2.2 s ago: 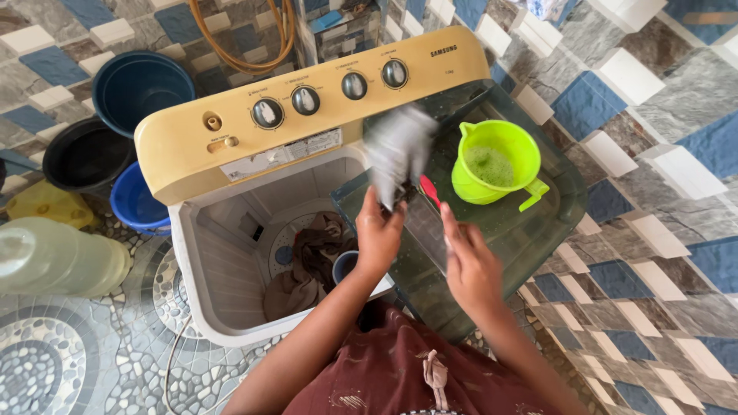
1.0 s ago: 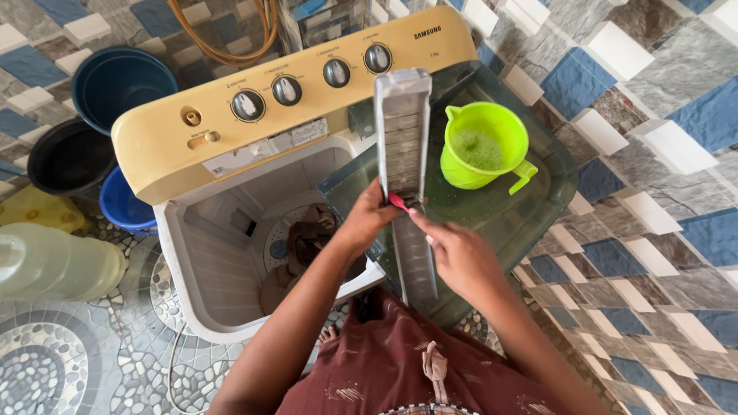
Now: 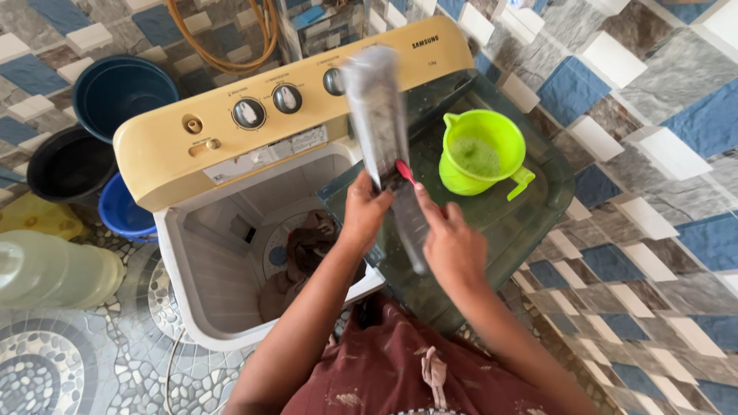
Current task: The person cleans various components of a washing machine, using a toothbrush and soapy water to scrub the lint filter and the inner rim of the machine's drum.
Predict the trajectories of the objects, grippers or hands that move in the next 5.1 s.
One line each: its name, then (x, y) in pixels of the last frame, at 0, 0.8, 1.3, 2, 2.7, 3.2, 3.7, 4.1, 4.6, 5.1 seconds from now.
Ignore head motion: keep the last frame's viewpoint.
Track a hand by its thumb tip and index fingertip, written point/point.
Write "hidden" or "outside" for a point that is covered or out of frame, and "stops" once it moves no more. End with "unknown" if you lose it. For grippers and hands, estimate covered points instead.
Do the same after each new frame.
grey hinged lint filter: (390, 165) (394, 171) (395, 173) (379, 184) (375, 185) (377, 177) (372, 176) (369, 181) (357, 186) (348, 194)
red toothbrush: (414, 184) (405, 204) (423, 191) (393, 207) (382, 211) (385, 206) (391, 200) (394, 200) (390, 215) (383, 213)
left hand: (390, 194)/(391, 172) (396, 193)/(397, 174) (395, 200)/(399, 176) (383, 210)/(395, 180) (377, 211)/(383, 170) (381, 205)/(371, 169) (379, 206)/(373, 178) (375, 207)/(370, 183) (366, 207)/(361, 186) (360, 211)/(355, 193)
right hand: (436, 229)/(419, 191) (421, 227)/(410, 195) (443, 235)/(422, 201) (422, 233)/(398, 204) (405, 240)/(388, 206) (421, 239)/(395, 203) (427, 232)/(400, 198) (427, 232)/(400, 199) (415, 238)/(395, 210) (414, 240)/(388, 212)

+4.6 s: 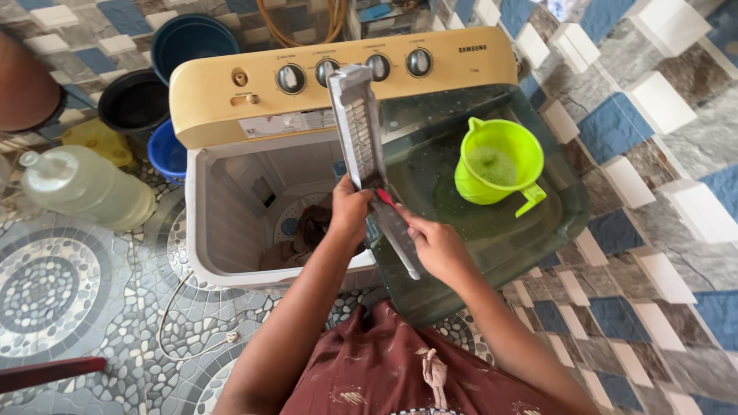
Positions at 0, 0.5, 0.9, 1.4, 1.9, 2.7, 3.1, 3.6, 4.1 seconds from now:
grey hinged lint filter: (370, 173) (360, 178) (356, 179) (358, 176) (358, 179) (357, 181) (357, 182) (359, 185) (376, 185)
left hand: (374, 194)/(374, 174) (367, 197)/(367, 179) (365, 198)/(363, 182) (366, 198)/(365, 180) (365, 199)/(364, 183) (364, 203)/(361, 188) (365, 205)/(362, 190) (366, 207)/(364, 193) (382, 213)/(383, 187)

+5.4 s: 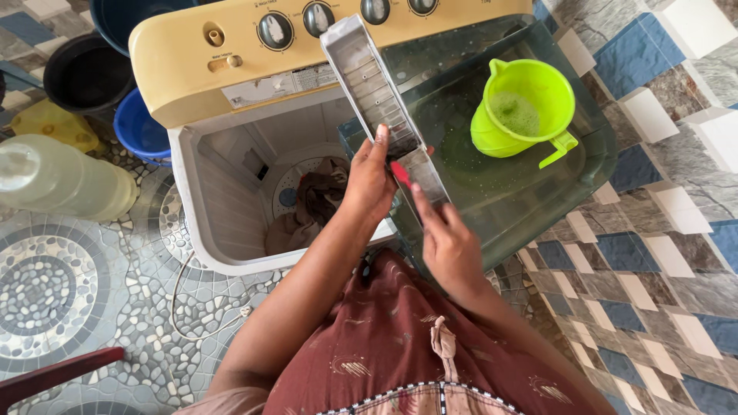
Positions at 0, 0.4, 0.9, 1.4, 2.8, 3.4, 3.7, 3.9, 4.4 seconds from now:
grey hinged lint filter: (399, 139) (393, 133) (414, 139) (437, 134) (415, 144) (435, 144) (427, 151) (424, 133) (421, 147)
red toothbrush: (409, 184) (426, 170) (426, 176) (453, 170) (439, 164) (429, 133) (425, 174) (423, 149) (523, 110)
left hand: (383, 130)/(399, 132) (388, 140)/(394, 133) (410, 145)/(415, 145) (424, 147)/(424, 151) (416, 177)/(413, 153) (430, 198)/(443, 161) (426, 181)/(432, 144) (422, 168)/(427, 131) (417, 139)/(408, 109)
right hand: (436, 220)/(423, 181) (440, 219)/(428, 179) (476, 195)/(436, 174) (504, 187)/(459, 167) (459, 202)/(442, 171) (438, 178)/(435, 143) (439, 204)/(429, 169) (439, 191)/(429, 153) (544, 114)/(535, 109)

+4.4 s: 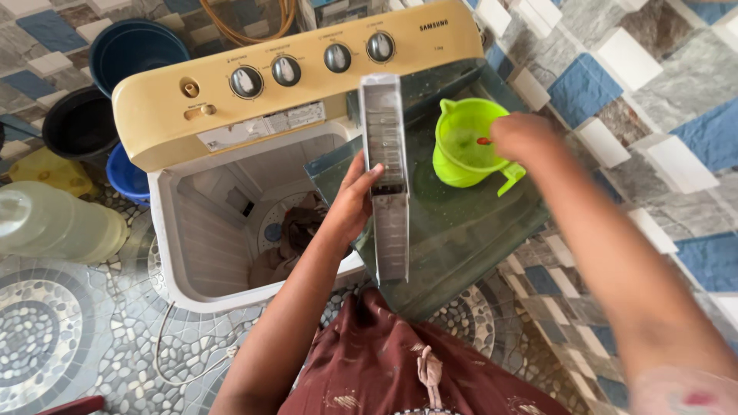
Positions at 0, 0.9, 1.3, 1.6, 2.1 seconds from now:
grey hinged lint filter: (389, 181) (387, 214) (395, 217) (391, 213) (394, 219)
red toothbrush: (487, 141) (427, 176) (421, 185) (450, 176) (418, 188)
left hand: (383, 174)/(375, 146) (378, 219)/(411, 165) (384, 223)/(422, 179) (381, 225)/(418, 191) (385, 225)/(424, 183)
right hand: (505, 144)/(497, 139) (460, 167)/(455, 166) (449, 176)/(461, 168) (477, 165)/(483, 164) (442, 184)/(457, 179)

